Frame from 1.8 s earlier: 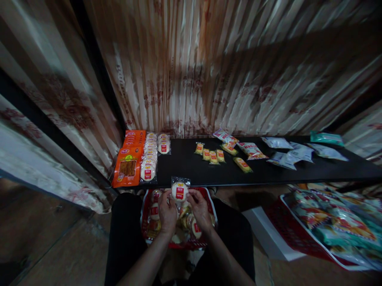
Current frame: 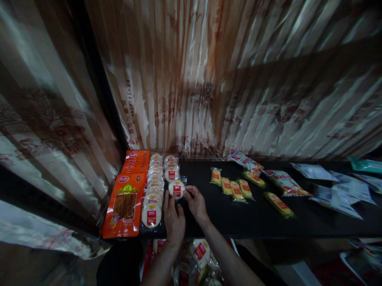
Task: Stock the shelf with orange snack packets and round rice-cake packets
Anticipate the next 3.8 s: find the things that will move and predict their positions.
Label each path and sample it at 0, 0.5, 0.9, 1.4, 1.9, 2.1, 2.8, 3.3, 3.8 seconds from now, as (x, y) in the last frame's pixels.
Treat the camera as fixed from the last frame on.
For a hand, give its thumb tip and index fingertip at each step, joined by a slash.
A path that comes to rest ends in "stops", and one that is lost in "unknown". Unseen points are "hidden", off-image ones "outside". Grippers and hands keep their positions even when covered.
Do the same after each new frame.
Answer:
round rice-cake packet with red label: (177, 189) (175, 185) (173, 183) stops
left hand: (176, 205)/(176, 194) (178, 203)/(177, 192) (179, 200)/(177, 188) (178, 198)/(176, 187) (178, 198)/(175, 187) (177, 198)/(176, 187) (183, 228)/(185, 212) (181, 254)/(185, 233) outside/(184, 278)
right hand: (185, 190)/(184, 190) (183, 187)/(183, 187) (180, 183)/(180, 184) (181, 183)/(179, 182) (181, 184)/(179, 182) (182, 187)/(181, 183) (187, 211)/(180, 209) (191, 252)/(183, 232) outside/(186, 281)

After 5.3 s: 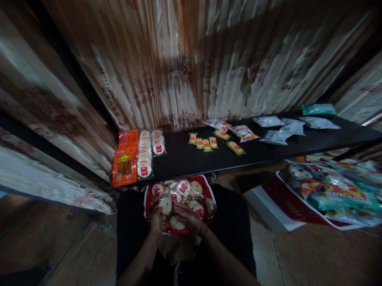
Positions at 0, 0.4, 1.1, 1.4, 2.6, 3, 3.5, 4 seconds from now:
round rice-cake packet with red label: hidden (167, 205) (173, 203) (176, 202) (178, 198) (176, 189) (172, 175) (169, 166)
right hand: (179, 212)/(175, 204) (179, 212)/(175, 205) (181, 208)/(178, 205) (183, 206)/(180, 202) (185, 201)/(183, 196) (183, 191)/(181, 185) (179, 177)/(178, 174) (175, 168)/(174, 165)

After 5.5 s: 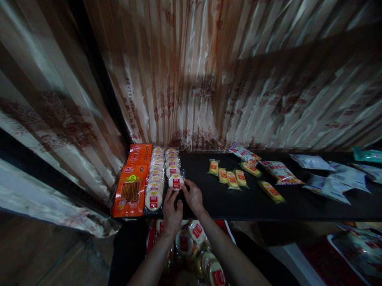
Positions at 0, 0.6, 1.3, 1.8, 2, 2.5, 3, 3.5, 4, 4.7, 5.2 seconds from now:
left hand: (178, 201)/(178, 191) (177, 196)/(177, 186) (177, 196)/(176, 185) (178, 196)/(177, 185) (178, 196)/(177, 184) (177, 199)/(179, 187) (188, 231)/(189, 213) outside/(187, 269) outside (176, 261)/(172, 243) (171, 251)/(170, 244)
right hand: (183, 184)/(182, 181) (181, 180)/(180, 176) (180, 181)/(181, 174) (180, 181)/(181, 172) (180, 182)/(180, 173) (182, 185)/(184, 176) (188, 218)/(183, 204) (202, 276)/(199, 259) outside (217, 263)/(210, 254) (199, 282)/(193, 270)

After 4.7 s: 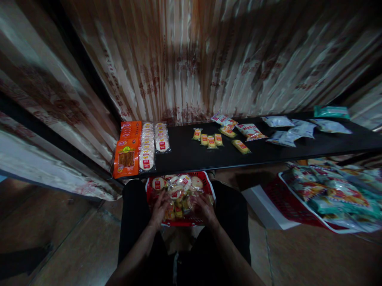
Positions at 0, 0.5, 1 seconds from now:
left hand: (168, 199)/(165, 191) (165, 195)/(164, 193) (172, 210)/(174, 198)
right hand: (197, 195)/(194, 194) (184, 206)/(181, 204) (185, 205)/(182, 200)

